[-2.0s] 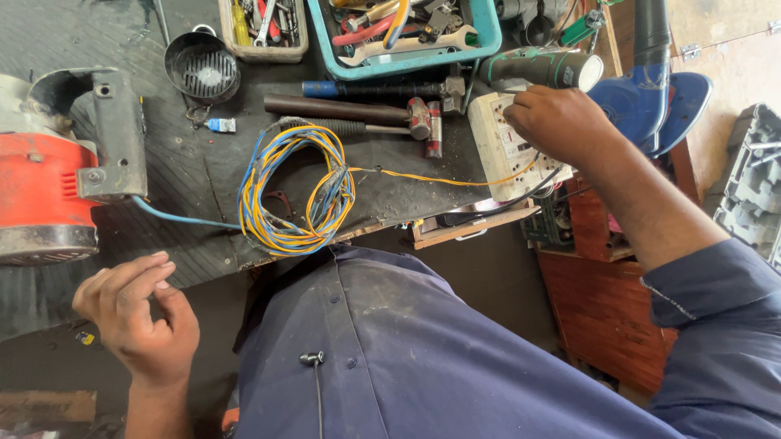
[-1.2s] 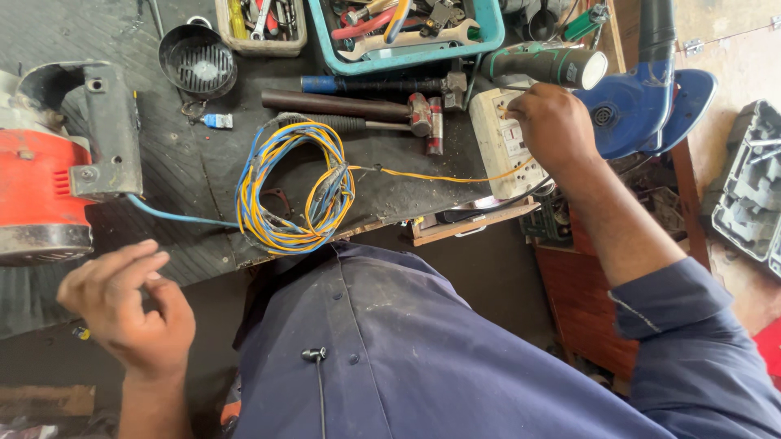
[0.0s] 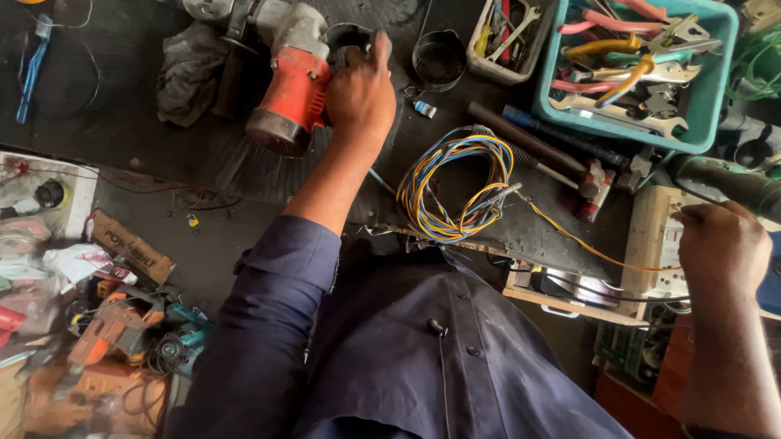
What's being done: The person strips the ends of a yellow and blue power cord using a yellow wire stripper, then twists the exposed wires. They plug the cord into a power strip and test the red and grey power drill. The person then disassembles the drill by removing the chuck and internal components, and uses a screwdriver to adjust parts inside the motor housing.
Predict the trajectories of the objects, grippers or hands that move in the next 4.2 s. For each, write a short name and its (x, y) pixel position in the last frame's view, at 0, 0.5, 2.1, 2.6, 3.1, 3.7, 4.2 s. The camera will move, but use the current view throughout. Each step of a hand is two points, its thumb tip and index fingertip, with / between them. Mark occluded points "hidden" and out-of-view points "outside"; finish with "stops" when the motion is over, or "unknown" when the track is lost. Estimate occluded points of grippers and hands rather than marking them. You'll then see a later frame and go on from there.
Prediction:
red and grey power drill: (297, 56) (299, 66) hidden (297, 54) (297, 50) (304, 111) (299, 87)
right hand: (685, 220)/(690, 219) (714, 246)/(728, 242) (673, 281)/(673, 274) (672, 277)/(674, 272) (673, 271)/(674, 270) (671, 280)/(679, 271) (695, 289)/(679, 277)

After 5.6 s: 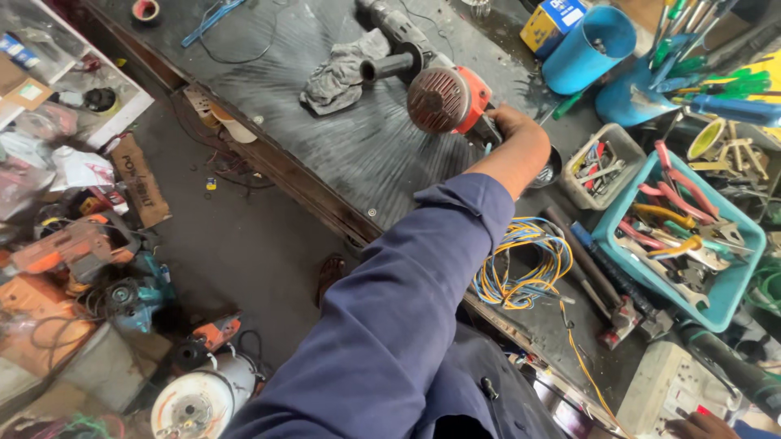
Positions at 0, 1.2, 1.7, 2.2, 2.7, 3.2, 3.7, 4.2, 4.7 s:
red and grey power drill: (442, 80) (445, 109) (438, 110) stops
coiled yellow and blue power cord: (522, 262) (511, 266) (524, 265) (530, 261) (526, 263) (526, 268) (528, 271) (515, 267) (530, 278)
black drill side handle: (390, 66) (377, 103) (373, 111) stops
left hand: (490, 143)/(498, 93) (483, 173)/(509, 110) (492, 214)/(511, 201) (475, 282)/(492, 275) (464, 285)/(481, 280) (465, 291)/(479, 281) (488, 280)/(496, 271) (513, 184)/(513, 182) (504, 246)/(514, 228)
right hand: (684, 417)/(678, 402) (669, 359)/(688, 350) (524, 329)/(542, 319) (476, 316)/(494, 308) (474, 316)/(491, 307) (475, 316)/(491, 308) (480, 323)/(499, 317) (462, 308)/(496, 286) (510, 335)/(534, 313)

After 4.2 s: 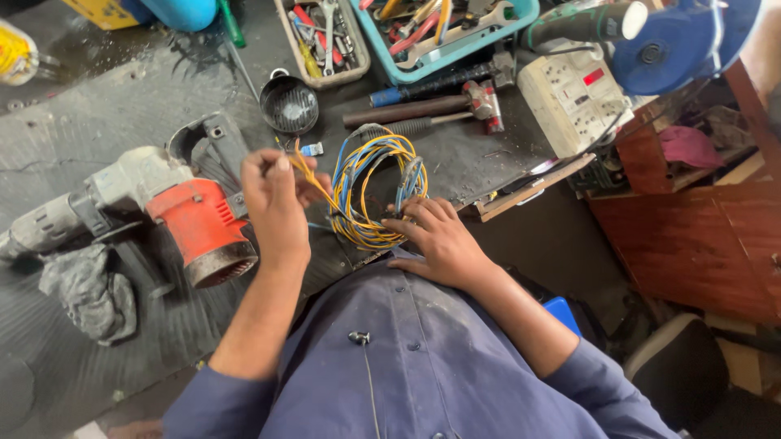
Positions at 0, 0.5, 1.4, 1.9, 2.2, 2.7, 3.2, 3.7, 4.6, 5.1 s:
red and grey power drill: (168, 189) (168, 189) (168, 189) (168, 189) (168, 189) (168, 189) (168, 189) (152, 193) (174, 276) (174, 256)
coiled yellow and blue power cord: (377, 190) (395, 174) (421, 128) (521, 36) (441, 110) (434, 120) stops
black drill side handle: (143, 260) (143, 260) (143, 260) (143, 260) (143, 260) (143, 260) (143, 260) (143, 260) (157, 324) (165, 299)
grey cloth rag: (89, 293) (89, 293) (89, 293) (89, 293) (89, 293) (89, 293) (77, 269) outside stops
left hand: (284, 163)/(284, 158) (349, 198)/(336, 175) (423, 189)/(396, 182) (256, 254)/(265, 251) (401, 220)/(386, 196) (336, 235)/(308, 206) (110, 315)/(87, 294) (13, 360)/outside (155, 302)/(127, 313) (151, 262)/(135, 287)
right hand: (392, 264)/(386, 222) (438, 218)/(429, 189) (431, 124)/(434, 107) (558, 20)/(549, 26) (478, 49)/(492, 14) (450, 188)/(450, 164) (246, 305)/(229, 235) (190, 292)/(177, 242) (173, 297)/(169, 186) (167, 249)/(170, 167)

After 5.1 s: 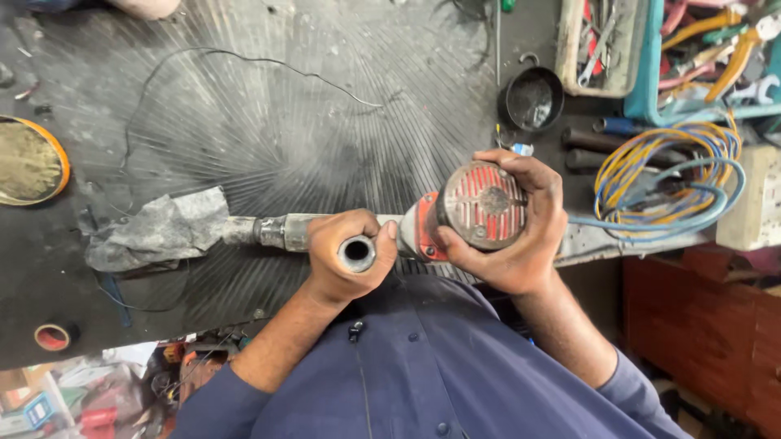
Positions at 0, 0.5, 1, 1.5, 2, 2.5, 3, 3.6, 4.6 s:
red and grey power drill: (417, 229) (429, 216) (414, 247) (428, 224) (429, 201) (430, 213) (426, 229) (415, 257) (399, 239)
black drill side handle: (356, 251) (355, 179) (352, 250) (345, 188) (352, 154) (338, 162) (353, 200) (340, 241) (371, 243)
left hand: (392, 227)/(371, 246) (395, 191)/(363, 208) (389, 232)/(368, 252) (384, 179)/(365, 198) (362, 184)/(343, 147) (371, 206)/(337, 152) (376, 250)/(358, 176) (351, 280)/(337, 227) (360, 274)/(365, 248)
right hand: (439, 231)/(507, 163) (443, 156)/(468, 111) (439, 252)/(475, 199) (439, 173)/(469, 125) (437, 124)/(463, 87) (437, 143)/(464, 102) (443, 184)/(472, 140) (436, 274)/(468, 224) (334, 301)/(382, 259)

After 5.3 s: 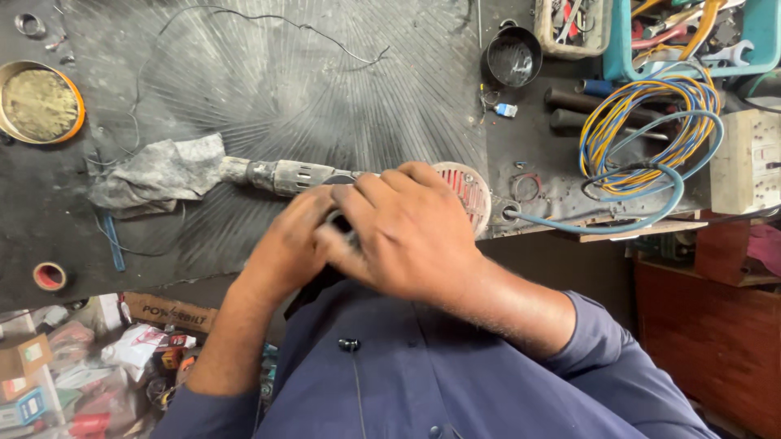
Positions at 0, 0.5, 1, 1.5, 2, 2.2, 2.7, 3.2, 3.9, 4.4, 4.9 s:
red and grey power drill: (409, 193) (403, 195) (395, 198) (399, 198) (405, 201) (401, 199) (394, 200) (390, 198) (375, 199) (374, 212) (357, 208)
black drill side handle: (340, 221) (325, 246) (311, 236) (306, 224) (313, 225) (317, 211) (309, 220) (297, 219) (327, 164) (276, 200) (249, 69)
left hand: (331, 227)/(336, 191) (340, 226)/(340, 177) (345, 218)/(343, 171) (342, 221)/(339, 175) (347, 221)/(345, 182) (344, 224)/(346, 179) (351, 215)/(343, 163) (352, 216)/(340, 167) (354, 195)/(331, 144) (264, 176)/(309, 132) (280, 83)/(278, 40)
right hand: (325, 240)/(345, 194) (337, 249)/(329, 205) (322, 253)/(345, 201) (334, 232)/(345, 204) (326, 256)/(324, 181) (333, 232)/(329, 187) (322, 236)/(325, 169) (327, 214)/(332, 184) (358, 186)/(413, 188) (340, 228)/(366, 215) (334, 231)/(344, 209)

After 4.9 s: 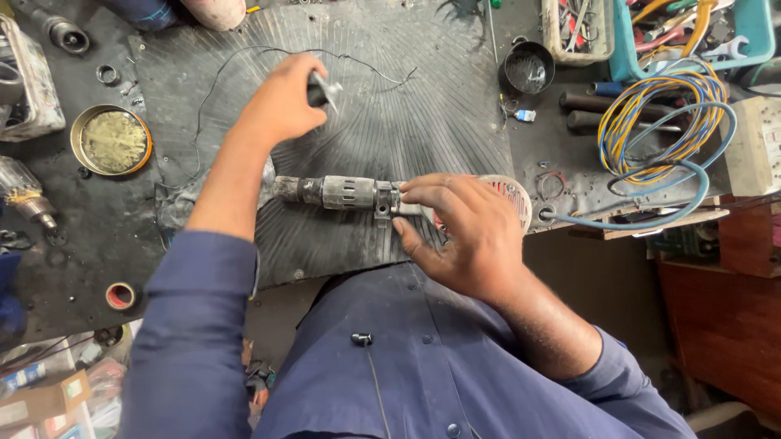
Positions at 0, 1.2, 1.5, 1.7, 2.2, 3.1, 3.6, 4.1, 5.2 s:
red and grey power drill: (421, 199) (403, 199) (406, 201) (406, 203) (410, 204) (407, 204) (422, 206) (487, 221) (430, 160)
black drill side handle: (315, 91) (309, 115) stops
flat metal bracket with hole: (383, 210) (383, 210) (383, 210) (383, 210) (374, 214) (318, 118) (332, 65) stops
left hand: (322, 108)/(320, 71) (231, 163)/(226, 145) (392, 238)/(367, 237) (376, 233)/(372, 235) (378, 233)/(366, 204) (318, 108)/(315, 115) (372, 197)/(371, 168) (360, 214)/(358, 193) (370, 205)/(370, 135)
right hand: (400, 222)/(412, 199) (419, 198)/(421, 181) (422, 189)/(425, 174) (420, 193)/(423, 179) (422, 195)/(420, 178) (420, 196)/(419, 180) (414, 208)/(419, 180) (425, 234)/(433, 215) (416, 123)/(424, 98)

